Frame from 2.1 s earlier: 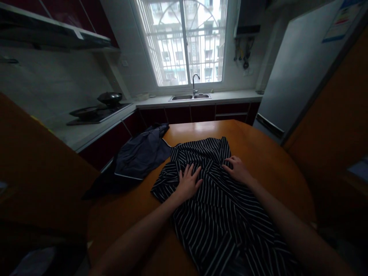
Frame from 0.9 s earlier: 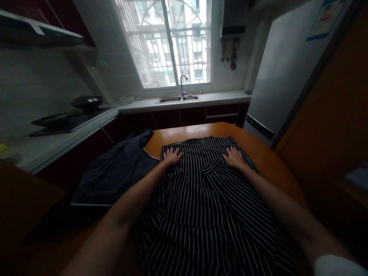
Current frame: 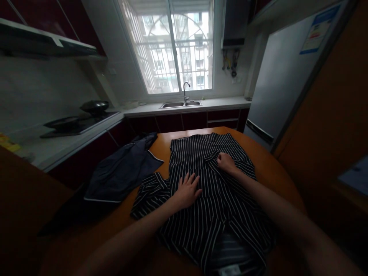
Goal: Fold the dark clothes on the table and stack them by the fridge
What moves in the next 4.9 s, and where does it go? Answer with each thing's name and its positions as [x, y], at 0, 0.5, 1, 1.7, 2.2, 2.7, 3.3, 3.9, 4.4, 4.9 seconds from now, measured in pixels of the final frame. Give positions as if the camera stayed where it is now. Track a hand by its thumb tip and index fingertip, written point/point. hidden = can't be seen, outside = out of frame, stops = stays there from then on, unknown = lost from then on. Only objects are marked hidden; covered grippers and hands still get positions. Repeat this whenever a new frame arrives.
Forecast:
black shirt with white stripes: [207, 184] [209, 184] [207, 186] [211, 193] [217, 198] [215, 197] [216, 206] [217, 198] [217, 195] [215, 193]
left hand: [201, 190]/[199, 177] [191, 203]/[195, 189] [186, 233]/[194, 213] [203, 272]/[218, 266] [196, 256]/[208, 248] [150, 203]/[150, 194] [192, 210]/[200, 194] [174, 251]/[186, 235] [176, 185]/[177, 182] [176, 182]/[175, 185]
right hand: [218, 159]/[217, 160] [229, 171]/[228, 163] [245, 194]/[240, 182] [270, 275]/[252, 260] outside/[260, 267] [198, 222]/[189, 216] [189, 173]/[188, 171] [217, 173]/[215, 164] [216, 168]/[218, 163] [224, 164]/[222, 159]

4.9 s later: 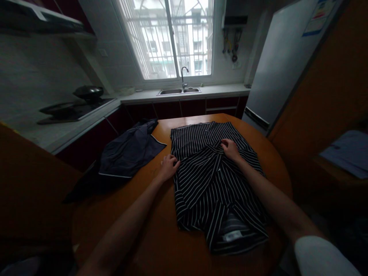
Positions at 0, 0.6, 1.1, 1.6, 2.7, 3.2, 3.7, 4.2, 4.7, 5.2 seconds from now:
black shirt with white stripes: [214, 170] [212, 171] [214, 167] [217, 168] [220, 174] [216, 178] [216, 174] [213, 169] stops
left hand: [179, 161]/[178, 164] [200, 147]/[199, 148] [205, 165]/[207, 157] [199, 193]/[205, 181] [209, 270]/[223, 232] [188, 267]/[209, 244] [190, 249]/[205, 245] [195, 198]/[189, 204] [178, 204]/[177, 203] [168, 219]/[166, 221]
right hand: [222, 145]/[220, 142] [225, 159]/[225, 152] [239, 157]/[240, 150] [247, 175]/[242, 165] [262, 246]/[245, 222] [257, 257]/[236, 240] [256, 246]/[244, 241] [238, 199]/[239, 204] [258, 199]/[256, 197] [271, 210]/[270, 210]

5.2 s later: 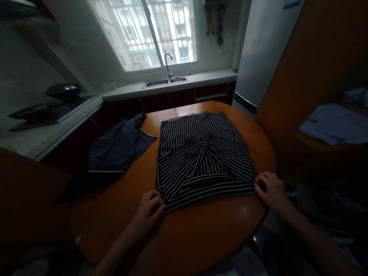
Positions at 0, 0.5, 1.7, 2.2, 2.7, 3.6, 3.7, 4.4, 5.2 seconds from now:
black shirt with white stripes: [203, 156] [204, 157] [204, 168] [202, 167] [200, 161] [199, 158] [200, 159] [202, 159] [202, 162]
left hand: [163, 203]/[162, 206] [195, 204]/[201, 182] [150, 226]/[157, 227] [161, 166]/[157, 171] [165, 159]/[165, 160] [178, 182]/[180, 167] [169, 200]/[169, 180] [146, 206]/[149, 204] [152, 211]/[157, 206]
right hand: [257, 182]/[256, 183] [221, 196]/[215, 176] [272, 198]/[267, 199] [243, 145]/[247, 149] unknown

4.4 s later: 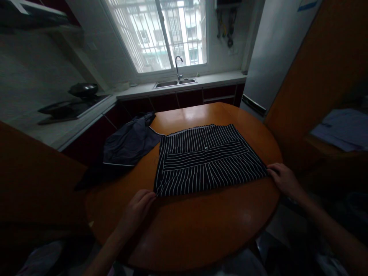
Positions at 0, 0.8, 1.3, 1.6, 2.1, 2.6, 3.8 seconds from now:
black shirt with white stripes: [207, 158] [208, 161] [208, 161] [205, 162] [208, 161] [204, 173] [203, 162]
left hand: [153, 199]/[156, 198] [158, 204]/[162, 200] [186, 172]/[186, 160] [164, 186]/[166, 171] [155, 199]/[168, 194] [146, 177]/[148, 179] [179, 158]/[178, 150]
right hand: [269, 168]/[267, 169] [272, 175]/[263, 171] [223, 160]/[222, 150] [253, 164]/[248, 153] [272, 173]/[262, 171] [265, 143]/[265, 145] [218, 150]/[220, 141]

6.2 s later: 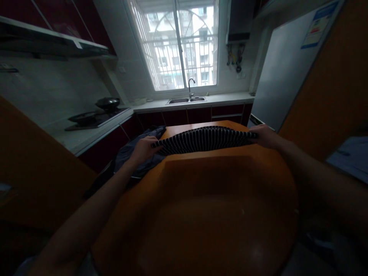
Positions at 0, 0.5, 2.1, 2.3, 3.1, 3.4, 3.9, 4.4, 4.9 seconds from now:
black shirt with white stripes: [206, 140] [207, 180] [210, 179] [192, 183] [189, 177] [184, 183] [183, 183] [185, 184] [181, 182]
left hand: [162, 147]/[160, 148] [159, 199]/[164, 186] [208, 172]/[209, 165] [193, 159]/[198, 157] [173, 174]/[175, 160] [164, 183]/[165, 170] [163, 175]/[163, 164] [173, 172]/[172, 164] [168, 176]/[169, 168]
right hand: [249, 141]/[249, 141] [253, 184]/[247, 180] [228, 153]/[227, 152] [196, 163]/[197, 161] [200, 155]/[199, 155] [193, 160]/[195, 159] [194, 160]/[196, 157] [191, 168]/[195, 160] [185, 188]/[186, 176]

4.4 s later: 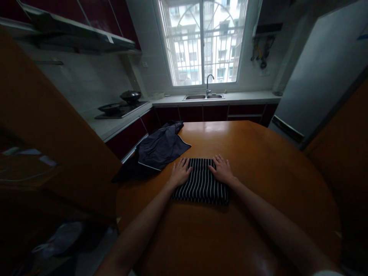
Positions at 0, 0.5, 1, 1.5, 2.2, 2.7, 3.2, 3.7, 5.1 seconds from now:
black shirt with white stripes: [201, 181] [199, 178] [204, 174] [262, 147] [276, 145] stops
navy garment with white piping: [162, 146] [162, 146] [162, 146] [162, 146] [162, 146] [162, 146] [162, 146] [163, 149] [221, 158]
left hand: [192, 168]/[189, 159] [187, 171]/[187, 163] [190, 173]/[192, 167] [254, 148]/[250, 144] [249, 143]/[250, 137] [199, 158]/[204, 157] [172, 158]/[174, 156] [151, 154]/[144, 150] [206, 166]/[209, 163]
right hand: [210, 166]/[213, 158] [205, 186]/[206, 173] [217, 186]/[213, 175] [282, 154]/[275, 147] [255, 157]/[254, 151] [252, 165]/[249, 159] [253, 166]/[251, 161] [253, 166]/[251, 161] [239, 173]/[237, 168]

